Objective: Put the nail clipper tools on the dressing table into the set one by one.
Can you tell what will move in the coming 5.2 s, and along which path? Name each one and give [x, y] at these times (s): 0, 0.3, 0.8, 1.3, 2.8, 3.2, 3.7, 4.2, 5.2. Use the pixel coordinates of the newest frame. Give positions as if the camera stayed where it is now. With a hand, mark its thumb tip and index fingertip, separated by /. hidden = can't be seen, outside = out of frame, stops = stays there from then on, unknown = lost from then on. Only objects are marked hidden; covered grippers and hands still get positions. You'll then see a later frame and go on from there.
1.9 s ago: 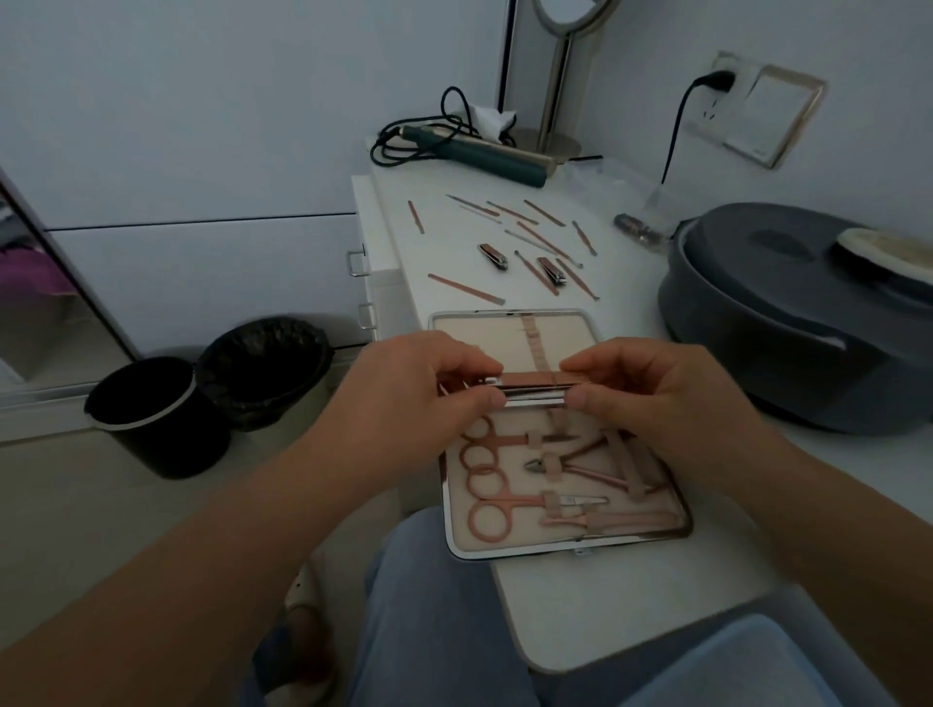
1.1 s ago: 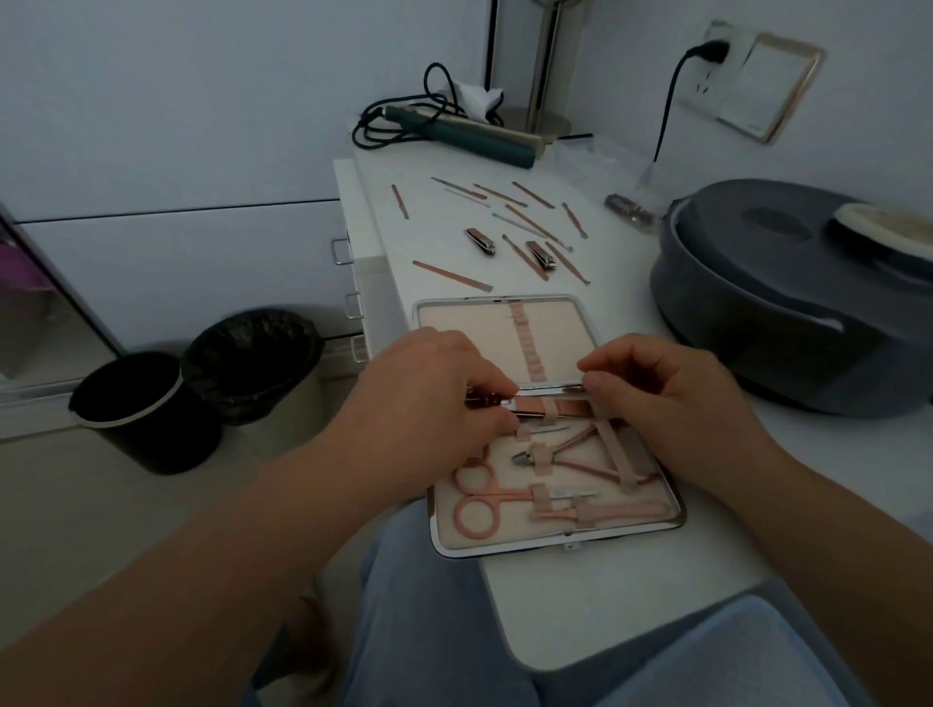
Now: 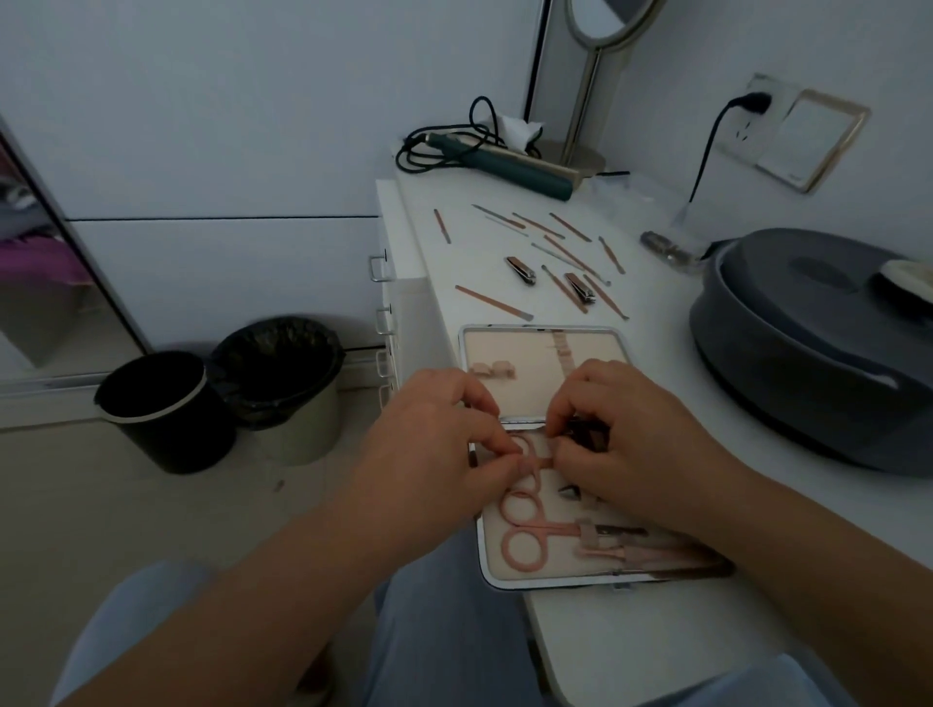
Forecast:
large rose-gold nail clipper: [588, 434] [590, 444] [602, 455] [594, 452] [616, 473] stops
pointed nail file with pink handle: [499, 216] [499, 216] [499, 216] [499, 216] [499, 216] [499, 216] [502, 226] [503, 229] [482, 332]
open metal-rimmed manicure case: [561, 445] [568, 444] [581, 456] [580, 452] [558, 445] [572, 442] [572, 444] [570, 443] [556, 463]
left hand: [538, 463]/[525, 452] [527, 453]/[519, 454] [524, 466]/[524, 463] [520, 463]/[521, 463] [499, 397]/[512, 399] [496, 400]/[511, 402] [496, 396]/[508, 399] [494, 398]/[506, 399] [493, 342]/[507, 345]
right hand: [546, 441]/[540, 438] [574, 453]/[557, 430] [602, 468]/[586, 447] [599, 461]/[587, 448] [446, 232]/[443, 231] [509, 225]/[500, 217] [517, 222]/[533, 233] [524, 237]/[541, 232] [485, 370]/[501, 398]

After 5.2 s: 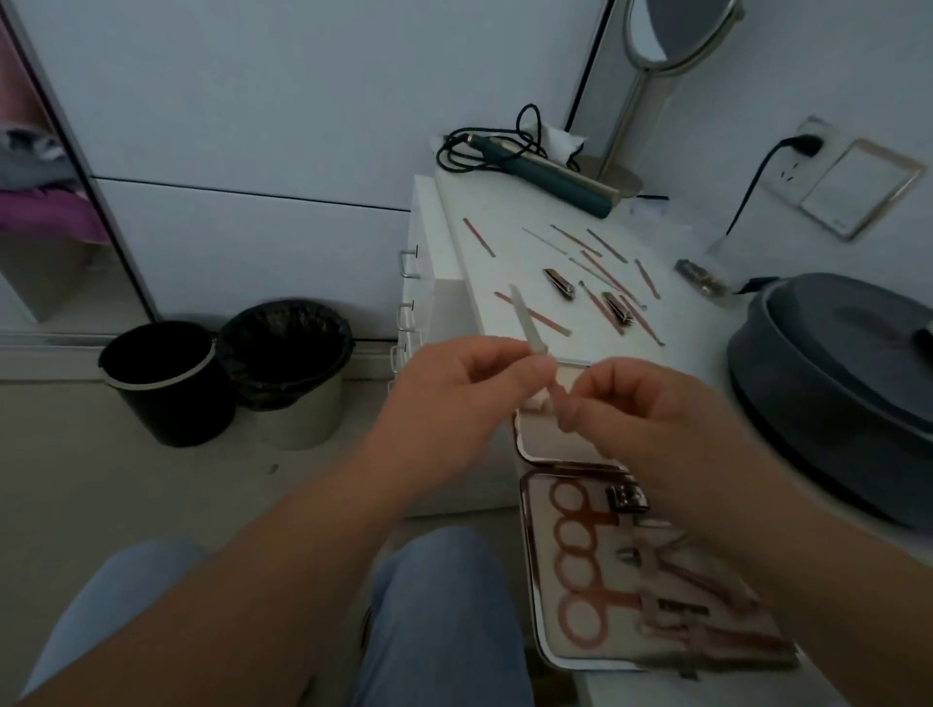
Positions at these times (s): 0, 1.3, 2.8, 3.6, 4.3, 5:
pointed nail file with pink handle: [536, 346] [558, 434] [613, 457] [610, 458] [625, 460] [622, 461]
open metal-rimmed manicure case: [612, 488] [628, 497] stops
left hand: [552, 358]/[566, 362] [547, 427]/[561, 416] [613, 459]/[629, 441] [579, 459]/[559, 436] [589, 458]/[579, 422] [594, 450]/[580, 420]
right hand: [545, 386]/[557, 416] [665, 408]/[664, 409] [655, 419]/[653, 427] [652, 424]/[652, 430] [625, 450]/[635, 431] [617, 456]/[632, 434]

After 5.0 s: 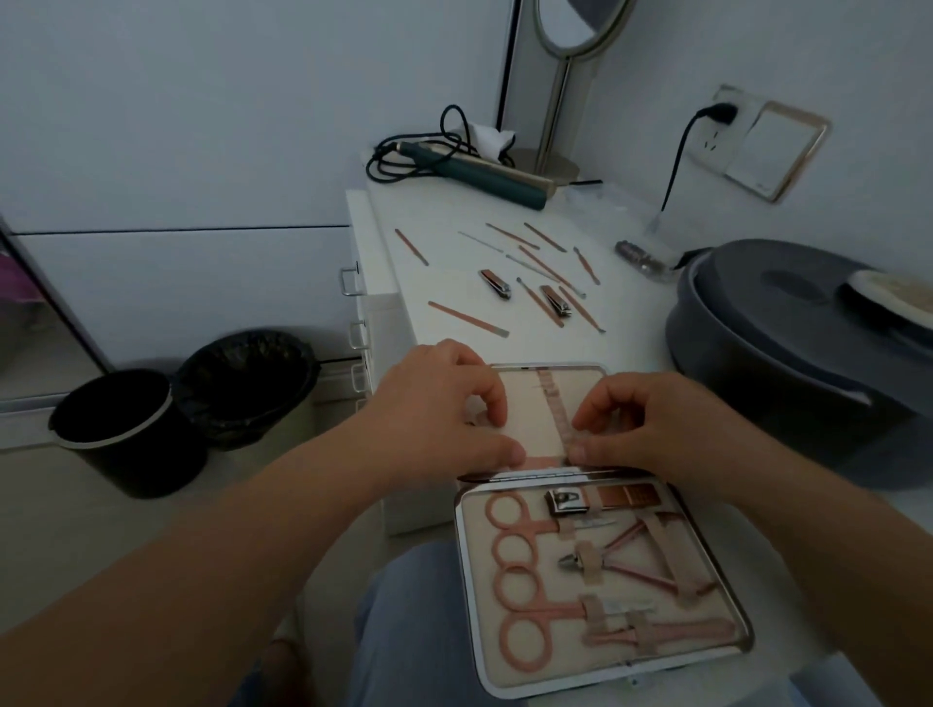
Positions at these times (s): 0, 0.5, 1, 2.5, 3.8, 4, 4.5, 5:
pointed nail file with pink handle: [557, 462] [570, 479] stops
long flat rose-gold cuticle pusher: [468, 319] [468, 319] [466, 319] [636, 473] [604, 470] [600, 470] [576, 472] [566, 471]
open metal-rimmed manicure case: [574, 496] [571, 490] [565, 490] [562, 516] stops
left hand: [531, 454]/[513, 426] [500, 427]/[497, 419] [473, 432]/[489, 389] [526, 456]/[544, 423] [560, 494]/[592, 446] [561, 496]/[590, 440] [559, 493]/[583, 446] [564, 492]/[576, 425]
right hand: [556, 456]/[569, 432] [527, 358]/[531, 366] [492, 315]/[491, 326] [684, 473]/[690, 458] [616, 464]/[623, 473] [607, 460]/[617, 471] [573, 451]/[581, 462] [599, 415]/[595, 420]

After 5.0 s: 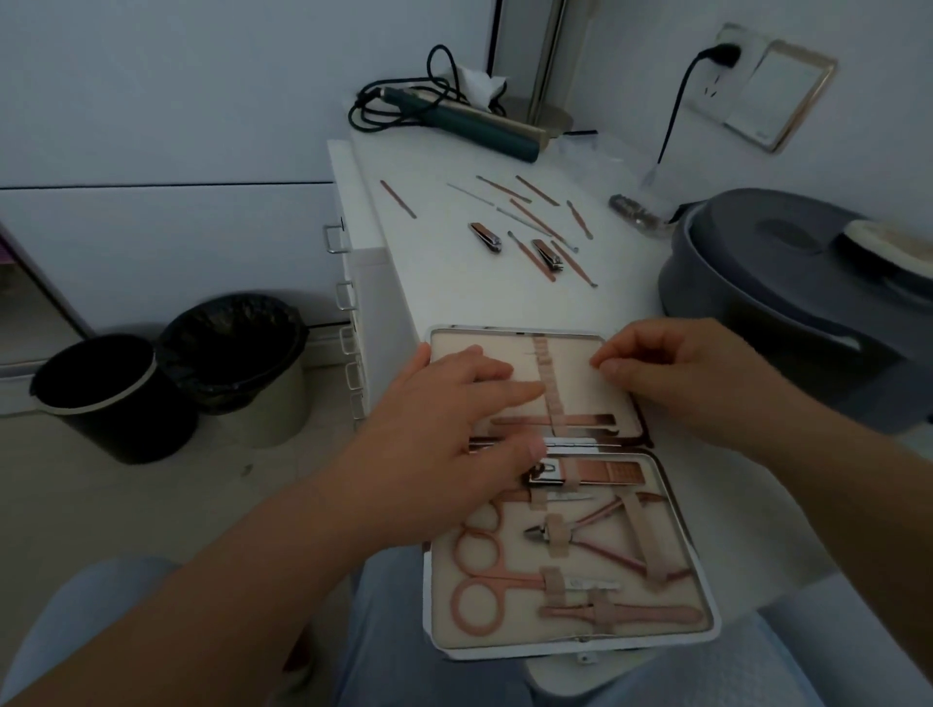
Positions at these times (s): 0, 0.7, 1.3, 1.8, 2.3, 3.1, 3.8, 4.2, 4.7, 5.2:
short flat rose-gold manicure blade: [538, 191] [538, 191] [529, 188] [495, 178] [515, 375] [603, 391] [605, 409] [585, 411] [574, 411] [551, 411]
open metal-rimmed manicure case: [547, 462] [534, 449] [529, 446] [540, 455] [540, 467] [550, 461] stops
left hand: [553, 440]/[566, 376] [455, 340]/[468, 328] [445, 334]/[464, 328] [452, 345]/[465, 334] [495, 337]/[494, 357] [549, 381]/[558, 369] [529, 408]/[543, 389] [537, 421]/[549, 389] [515, 420]/[538, 397] [513, 418]/[538, 381]
right hand: [588, 368]/[584, 372] [557, 187]/[559, 198] [549, 193]/[555, 196] [509, 195]/[515, 211] [533, 383]/[537, 375] [643, 378]/[639, 360] [653, 408]/[650, 407] [626, 415]/[624, 403] [589, 405]/[595, 413] [556, 398]/[568, 412]

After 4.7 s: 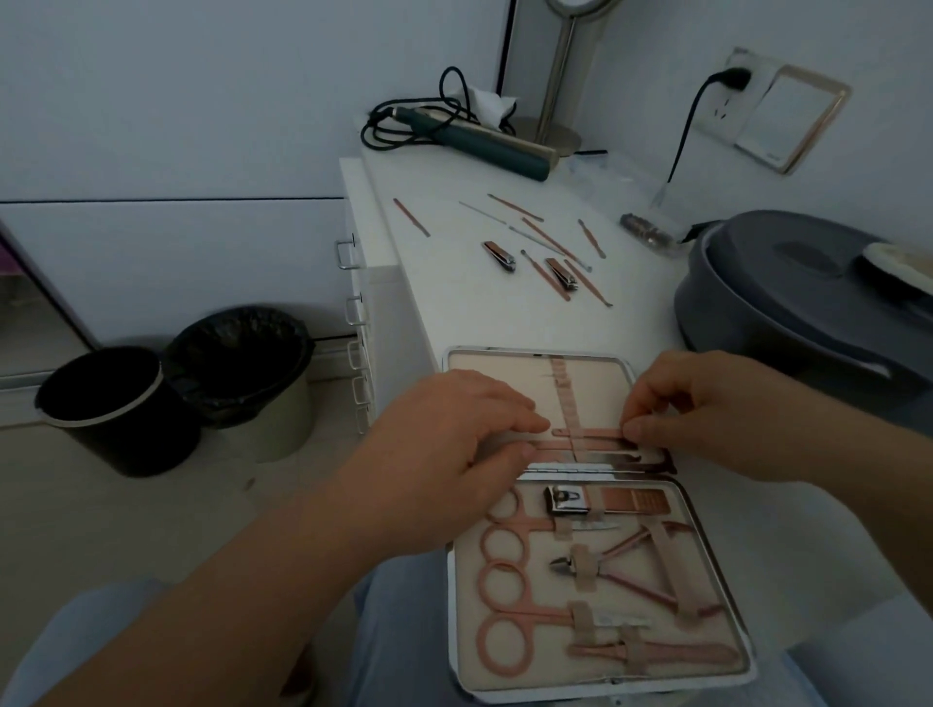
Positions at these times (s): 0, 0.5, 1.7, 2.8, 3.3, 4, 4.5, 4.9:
short flat rose-gold manicure blade: [595, 433] [572, 432] stops
slim rose-gold tool with angled tip: [411, 217] [411, 217] [411, 217] [428, 250] [425, 248] [566, 396] [633, 423] [625, 426]
left hand: [539, 444]/[560, 419] [536, 442]/[560, 402] [492, 390]/[509, 382] [459, 372]/[470, 374] [468, 360]/[472, 345] [531, 380]/[513, 412] [552, 407]/[560, 399] [563, 416]/[567, 404]
right hand: [610, 427]/[618, 435] [577, 420]/[590, 434] [552, 376]/[553, 384] [433, 257]/[437, 251] [442, 258]/[463, 282] [600, 385]/[602, 376] [670, 411]/[678, 414] [652, 422]/[665, 417]

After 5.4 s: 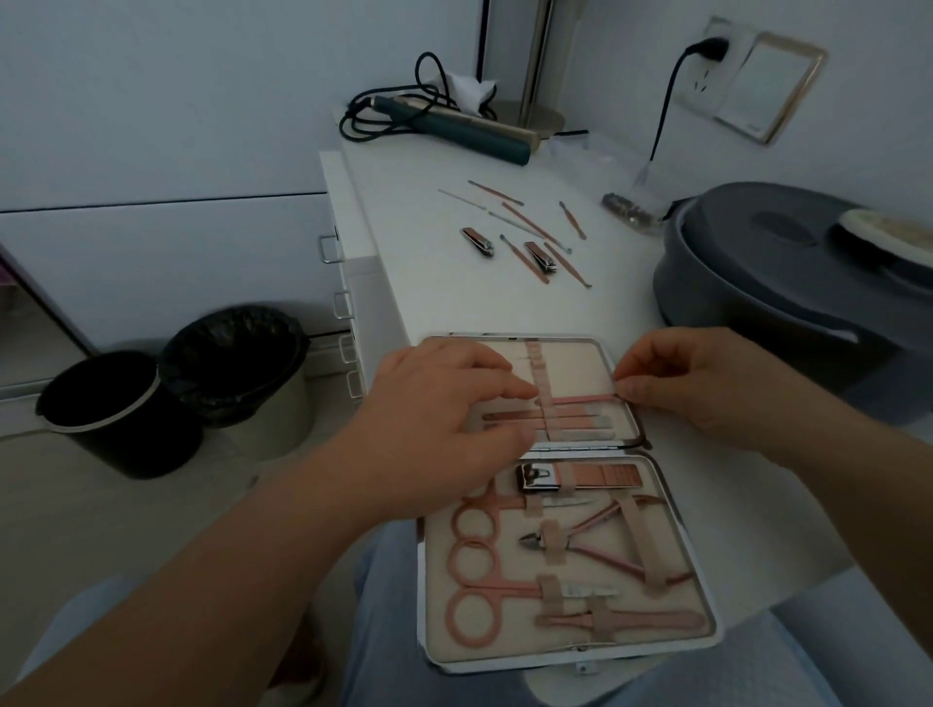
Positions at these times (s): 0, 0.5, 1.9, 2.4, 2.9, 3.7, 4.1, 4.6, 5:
slim rose-gold tool with angled tip: [579, 399] [556, 404] [548, 413] stops
thin rose-gold ear pick: [567, 264] [567, 264] [567, 264] [567, 264] [564, 257] [599, 307] [617, 431] [615, 448] [614, 448]
open metal-rimmed manicure case: [544, 466] [545, 467] [548, 467] [547, 465] [545, 467] [547, 466] [547, 510] [556, 536] [555, 538]
left hand: [539, 424]/[553, 383] [534, 436]/[543, 384] [533, 418]/[541, 377] [515, 403]/[523, 345] [508, 410]/[518, 352] [503, 409]/[511, 347] [511, 458]/[529, 392] [527, 464]/[543, 406] [547, 483]/[550, 425]
right hand: [605, 386]/[606, 384] [572, 395]/[580, 404] [567, 345]/[571, 356] [575, 284]/[574, 267] [586, 262]/[586, 273] [603, 336]/[615, 368] [662, 433]/[667, 465] [646, 438]/[657, 464] [653, 449]/[669, 453]

